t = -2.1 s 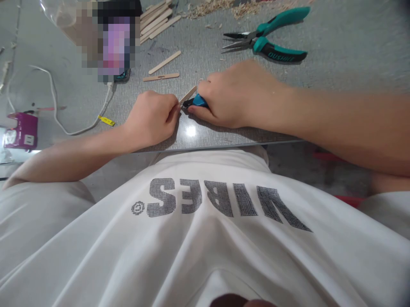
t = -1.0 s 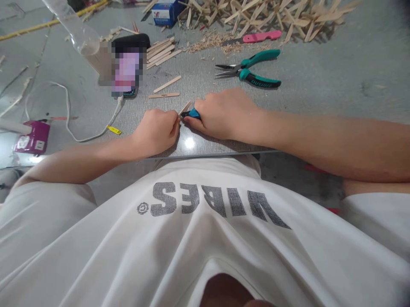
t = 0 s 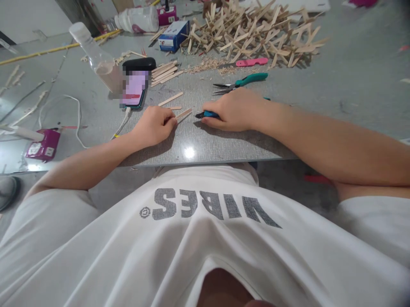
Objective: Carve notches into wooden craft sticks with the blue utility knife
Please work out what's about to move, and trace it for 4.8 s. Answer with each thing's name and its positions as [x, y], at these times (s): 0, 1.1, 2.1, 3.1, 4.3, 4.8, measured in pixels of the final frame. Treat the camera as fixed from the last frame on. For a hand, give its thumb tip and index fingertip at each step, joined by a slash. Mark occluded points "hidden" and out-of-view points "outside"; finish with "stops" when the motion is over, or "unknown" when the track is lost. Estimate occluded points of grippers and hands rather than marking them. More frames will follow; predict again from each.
blue utility knife: [213, 115] [200, 124] [226, 89] [216, 101] [205, 109] [201, 116]
wooden craft stick: [181, 117] [184, 122] [179, 107] [188, 111] [172, 86] [173, 87]
left hand: [173, 122]/[172, 130] [177, 125]/[176, 131] [171, 112]/[169, 123] [180, 120]/[178, 126] [169, 102]/[167, 107] [176, 98]/[168, 104]
right hand: [201, 122]/[209, 116] [188, 128]/[201, 127] [213, 55]/[217, 92] [204, 68]/[201, 95] [197, 120]/[183, 81] [193, 124]/[176, 93]

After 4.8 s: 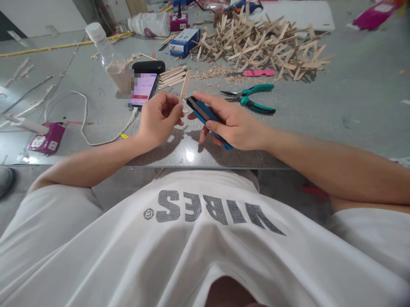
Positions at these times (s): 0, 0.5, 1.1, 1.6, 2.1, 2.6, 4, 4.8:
blue utility knife: [209, 121] [210, 123] [217, 124] [216, 127] [210, 126] [208, 125] [216, 129] [217, 128]
wooden craft stick: [183, 90] [187, 95] [191, 102] [190, 104] [187, 97] [186, 94] [192, 99] [192, 101]
left hand: [186, 102]/[177, 106] [188, 108]/[178, 112] [185, 113]/[180, 115] [183, 114]/[181, 117] [184, 109]/[182, 111] [185, 107]/[182, 109] [189, 116]/[182, 115] [187, 110]/[183, 113]
right hand: [201, 129]/[186, 97] [201, 131]/[186, 100] [205, 131]/[186, 107] [202, 129]/[188, 118] [198, 129]/[183, 116] [201, 128]/[184, 111] [202, 130]/[186, 114] [202, 129]/[186, 114]

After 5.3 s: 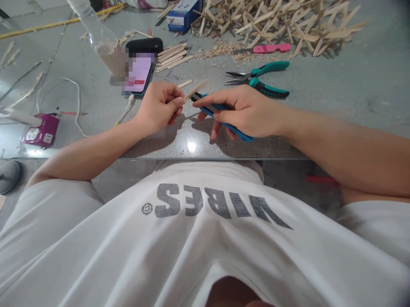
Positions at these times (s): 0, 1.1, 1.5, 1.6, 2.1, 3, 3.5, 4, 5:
wooden craft stick: [193, 91] [193, 87] [193, 87] [193, 87] [194, 88] [191, 85] [190, 81] stops
left hand: [186, 101]/[183, 106] [186, 101]/[184, 103] [186, 102]/[184, 105] [187, 102]/[184, 104] [185, 103]/[183, 104] [187, 98]/[185, 101] [185, 96]/[185, 99] stops

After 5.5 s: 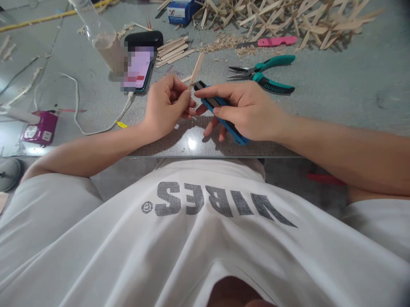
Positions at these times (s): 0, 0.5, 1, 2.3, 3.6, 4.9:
blue utility knife: [220, 113] [221, 110] [222, 109] [222, 109] [222, 107] [223, 104]
wooden craft stick: [195, 73] [194, 74] [193, 72] [195, 76] [196, 82] [195, 76]
right hand: [204, 119]/[188, 98] [208, 115]/[189, 97] [210, 113]/[189, 96] [213, 113]/[189, 97] [214, 113]/[192, 105] [214, 110]/[192, 100]

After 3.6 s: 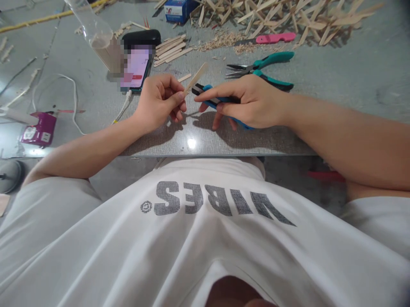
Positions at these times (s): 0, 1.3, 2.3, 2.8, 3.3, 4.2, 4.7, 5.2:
blue utility knife: [220, 106] [221, 102] [220, 108] [222, 108] [226, 99] [236, 75] [230, 86] [227, 92]
wooden craft stick: [193, 80] [193, 74] [194, 79] [194, 78] [196, 84] [199, 81] [205, 97] [203, 100]
left hand: [189, 95]/[180, 94] [190, 91]/[178, 90] [190, 93]/[180, 95] [190, 95]/[180, 95] [189, 97]/[182, 97] [194, 96]/[182, 96] [193, 104]/[189, 103] [197, 111]/[191, 107]

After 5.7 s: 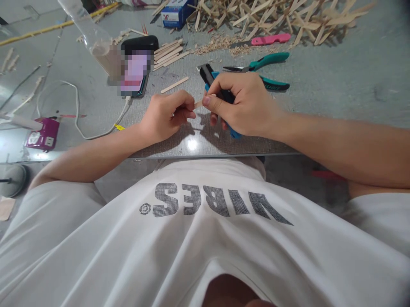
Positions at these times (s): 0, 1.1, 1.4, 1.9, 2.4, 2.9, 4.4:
blue utility knife: [221, 99] [225, 95] [226, 94] [226, 89] [207, 92] [198, 98] [179, 84]
wooden craft stick: [198, 105] [194, 101] [196, 100] [201, 105] [190, 131] hidden [201, 129]
green-handled needle-nose pliers: [254, 69] [254, 69] [254, 69] [254, 69] [254, 69] [254, 69] [254, 55]
left hand: [189, 113]/[187, 116] [192, 95]/[189, 102] [191, 97]/[182, 101] [191, 109]/[182, 110] [203, 121]/[187, 113] [203, 139]/[199, 118] [187, 95]/[184, 96]
right hand: [195, 105]/[210, 109] [196, 95]/[210, 99] [196, 97]/[210, 98] [203, 84]/[212, 93] [203, 110]/[189, 79] [199, 120]/[178, 82] [239, 63]/[245, 61]

